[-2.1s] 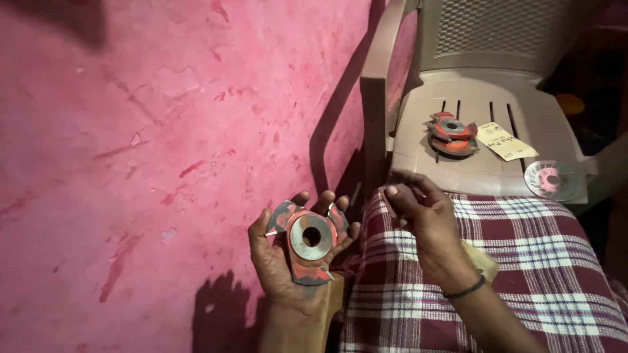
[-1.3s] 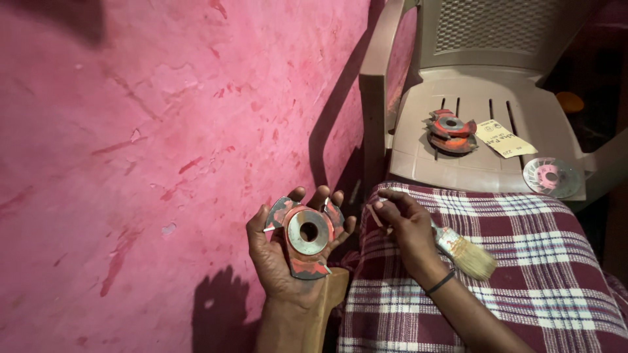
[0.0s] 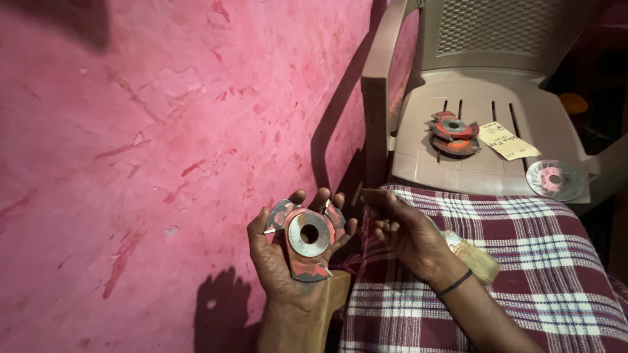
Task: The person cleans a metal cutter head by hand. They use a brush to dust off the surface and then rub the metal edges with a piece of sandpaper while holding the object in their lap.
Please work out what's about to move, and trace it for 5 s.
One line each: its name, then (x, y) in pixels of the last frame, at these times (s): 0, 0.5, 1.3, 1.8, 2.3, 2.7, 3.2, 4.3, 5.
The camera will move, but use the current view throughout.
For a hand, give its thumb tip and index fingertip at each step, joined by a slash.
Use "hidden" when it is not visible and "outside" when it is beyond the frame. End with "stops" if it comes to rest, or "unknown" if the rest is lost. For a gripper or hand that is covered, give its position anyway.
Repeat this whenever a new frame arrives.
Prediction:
small piece of brown sandpaper: (373, 197) (372, 204) (330, 231) (319, 241) (317, 237) hidden hidden (320, 233) (316, 239)
left hand: (260, 211)/(301, 194) (261, 210)/(303, 193) (264, 213)/(303, 197) (272, 213)/(311, 198) (273, 209)/(314, 197) (272, 211)/(312, 196) (271, 212)/(310, 200) (278, 218)/(315, 208) (281, 215)/(315, 203)
right hand: (395, 200)/(378, 198) (393, 192)/(366, 211) (333, 238)/(332, 214) (315, 248)/(311, 232) (316, 247)/(310, 226) (320, 253)/(310, 227) (313, 254)/(308, 237) (321, 239)/(320, 223) (321, 247)/(317, 232)

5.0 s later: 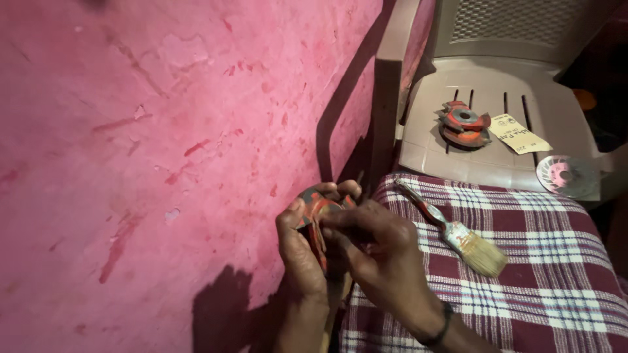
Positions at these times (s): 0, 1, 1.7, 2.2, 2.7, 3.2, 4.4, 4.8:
small piece of brown sandpaper: (330, 227) (328, 226) (321, 231) (320, 235) (316, 221) (316, 226) (318, 217) (317, 219)
right hand: (334, 235)/(331, 219) (331, 230)/(330, 213) (326, 233)/(322, 212) (326, 237)/(327, 221) (323, 219)/(322, 203) (323, 227)/(322, 211) (325, 220)/(326, 206) (324, 223)/(328, 212)

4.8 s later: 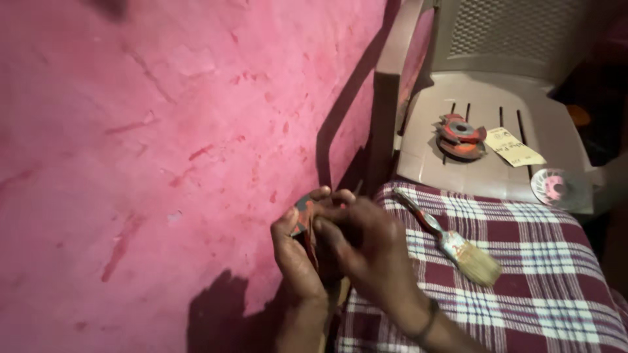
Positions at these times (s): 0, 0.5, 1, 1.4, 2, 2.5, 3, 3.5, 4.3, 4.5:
small piece of brown sandpaper: (316, 223) (315, 224) (317, 241) (311, 228) (315, 220) (317, 239) (320, 221) (317, 223) (318, 242) (316, 215)

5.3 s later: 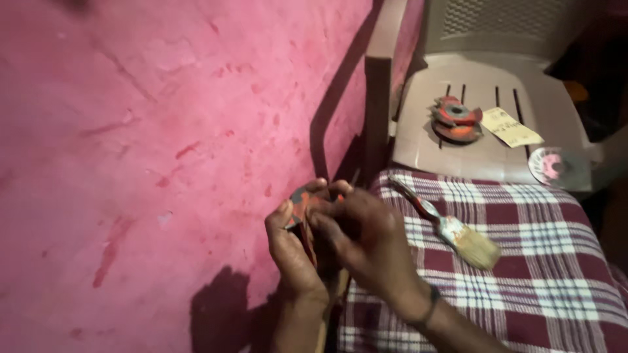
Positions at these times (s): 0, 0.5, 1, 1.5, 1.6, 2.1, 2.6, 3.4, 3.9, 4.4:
red three-wing metal cutter head: (314, 222) (320, 226) (317, 226) (316, 226) (317, 227) (315, 223) (324, 224) (319, 226) (336, 221) (346, 213)
small piece of brown sandpaper: (312, 215) (319, 230) (320, 209) (321, 215) (319, 210) (318, 212) (393, 195) (348, 192) (366, 152) (367, 124)
left hand: (284, 203)/(320, 184) (282, 203)/(320, 185) (283, 205)/(320, 184) (281, 203)/(319, 182) (282, 205)/(321, 186) (284, 203)/(323, 182) (271, 203)/(322, 178) (259, 229)/(292, 201) (288, 220)/(289, 170) (315, 233)/(333, 166)
right hand: (320, 222)/(322, 208) (318, 238)/(322, 226) (327, 221)/(325, 204) (324, 226)/(324, 207) (326, 221)/(326, 207) (325, 223)/(326, 207) (400, 183)/(386, 183) (376, 190)/(339, 186) (407, 143)/(360, 142) (403, 112)/(362, 112)

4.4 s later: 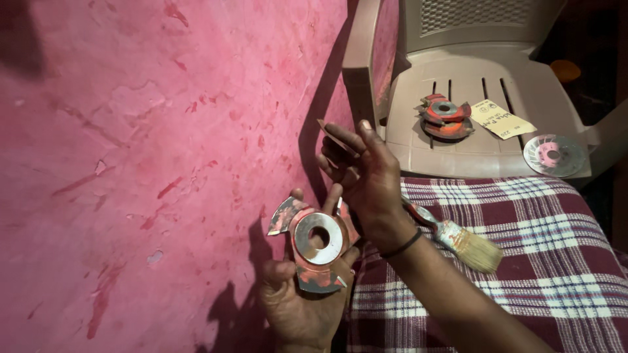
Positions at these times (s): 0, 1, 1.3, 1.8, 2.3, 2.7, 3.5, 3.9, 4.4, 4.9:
red three-wing metal cutter head: (317, 238) (290, 249) (292, 249) (291, 250) (288, 251) (290, 252) (285, 252) stops
small piece of brown sandpaper: (337, 140) (347, 226) (341, 221) (306, 235) (304, 245) (298, 227) (302, 247) (301, 243) (299, 242) (294, 235)
left hand: (285, 265)/(300, 190) (230, 234)/(275, 205) (238, 236)/(280, 207) (242, 238)/(281, 208) (238, 241)/(275, 209) (244, 240)/(280, 211) (236, 242)/(271, 211) (239, 241)/(277, 210) (234, 247)/(271, 211) (237, 247)/(269, 212)
right hand: (370, 125)/(331, 128) (339, 234)/(334, 202) (341, 226)/(340, 192) (313, 237)/(312, 230) (309, 252)/(307, 241) (303, 235)/(307, 221) (306, 255)/(306, 242) (307, 252)/(306, 239) (303, 248)/(303, 236) (301, 243)/(305, 233)

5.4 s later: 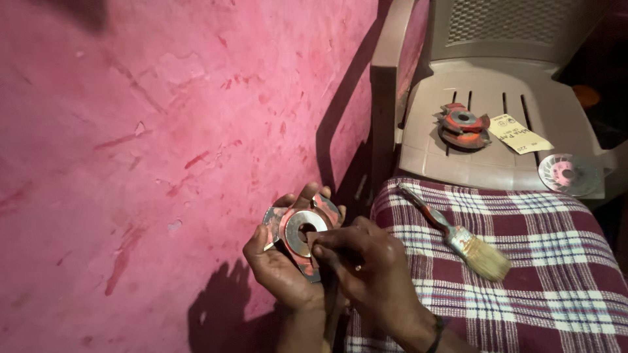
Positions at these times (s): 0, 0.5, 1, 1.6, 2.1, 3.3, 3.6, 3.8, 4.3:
small piece of brown sandpaper: (315, 243) (315, 215) (316, 232) (320, 225) (317, 212) (325, 210) (317, 204) (327, 219) (320, 204)
left hand: (258, 225)/(291, 194) (258, 225)/(293, 194) (256, 227)/(291, 197) (259, 222)/(297, 194) (263, 220)/(302, 193) stops
right hand: (319, 253)/(320, 240) (320, 225)/(324, 215) (320, 241)/(322, 229) (324, 232)/(325, 218) (326, 219)/(333, 211) (331, 219)/(332, 207) (330, 214)/(330, 205) (334, 229)/(335, 213) (332, 213)/(330, 203)

